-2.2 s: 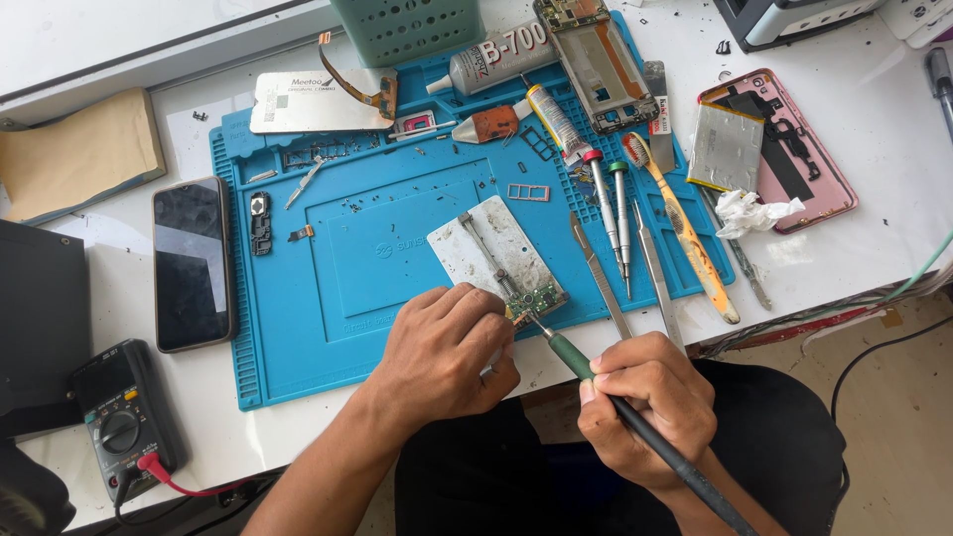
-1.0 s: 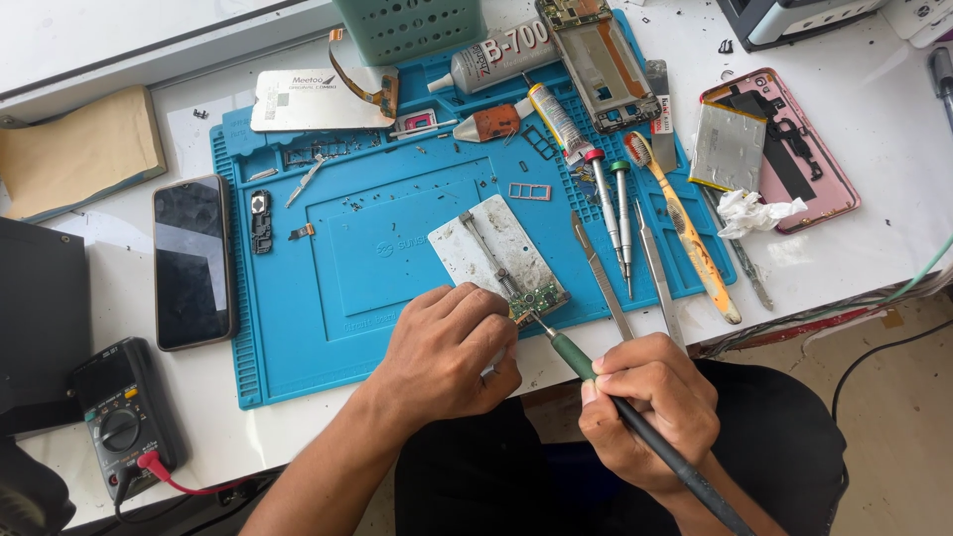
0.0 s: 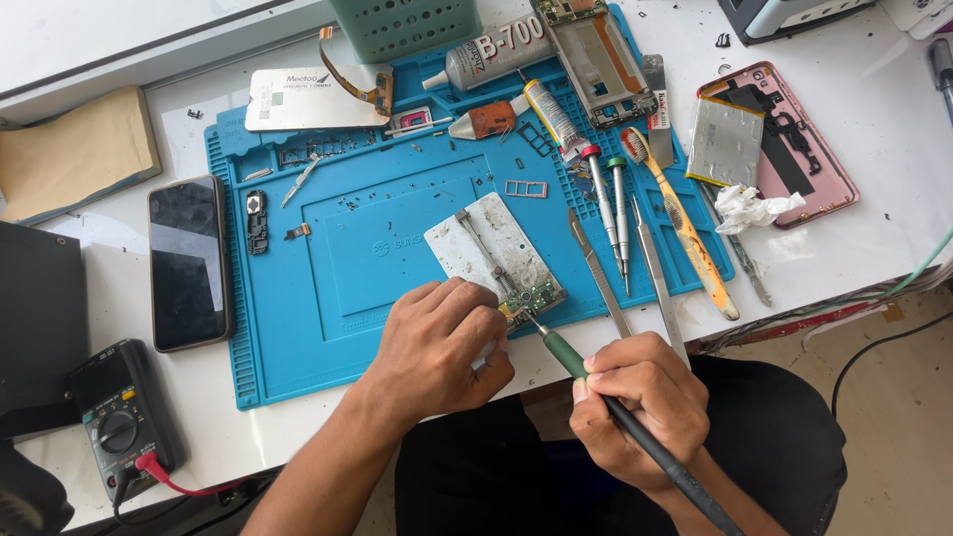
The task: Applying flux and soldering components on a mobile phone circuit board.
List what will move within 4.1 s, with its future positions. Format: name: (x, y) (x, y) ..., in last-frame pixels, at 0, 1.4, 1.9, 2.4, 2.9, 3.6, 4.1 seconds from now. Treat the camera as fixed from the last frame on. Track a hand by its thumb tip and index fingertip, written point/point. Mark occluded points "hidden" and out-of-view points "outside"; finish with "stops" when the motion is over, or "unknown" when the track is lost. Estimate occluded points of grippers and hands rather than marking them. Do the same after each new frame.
soldering iron with green grip: (622, 417) (642, 411) (637, 414) (635, 415) (636, 416) (660, 416) (661, 416)
small white spool of copper solder wick: (484, 354) (495, 366) (492, 372) (492, 376) (492, 376) (491, 359) (503, 357)
left hand: (503, 336)/(498, 330) (511, 340)/(506, 344) (515, 348)/(507, 349) (515, 350)/(505, 351) (515, 352)/(507, 353) (510, 334)/(503, 333) (528, 338)/(517, 333)
right hand: (581, 382)/(596, 389) (588, 376)/(604, 382) (585, 384)/(602, 389) (585, 386)/(602, 391) (586, 386)/(603, 391) (611, 387)/(628, 391) (605, 381)/(623, 388)

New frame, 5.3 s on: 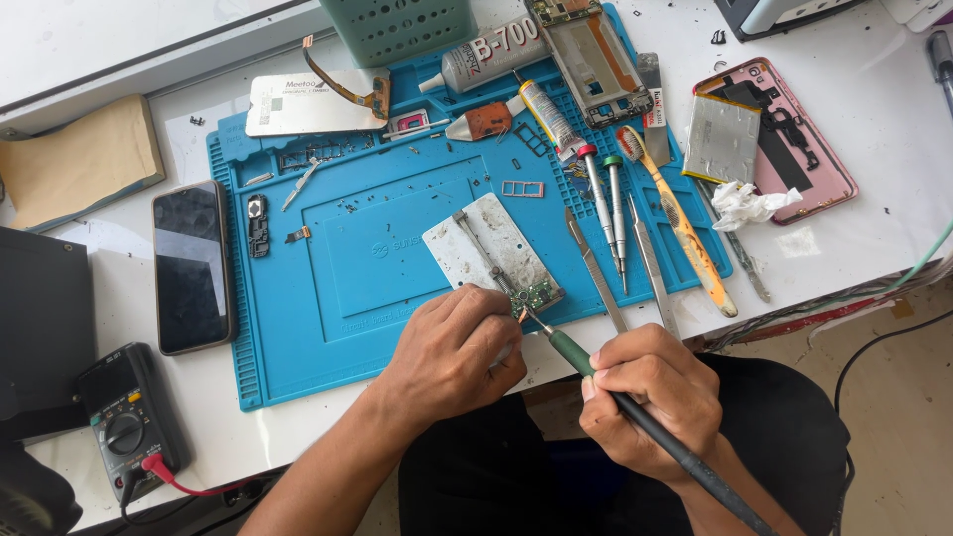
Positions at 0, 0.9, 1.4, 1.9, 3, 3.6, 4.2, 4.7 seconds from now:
small white spool of copper solder wick: (502, 356) (500, 357) (499, 355) (493, 347) (439, 334) stops
left hand: (518, 331)/(510, 331) (518, 332)/(511, 335) (512, 327)/(506, 332) (512, 323)/(501, 323) (461, 310)/(451, 312) stops

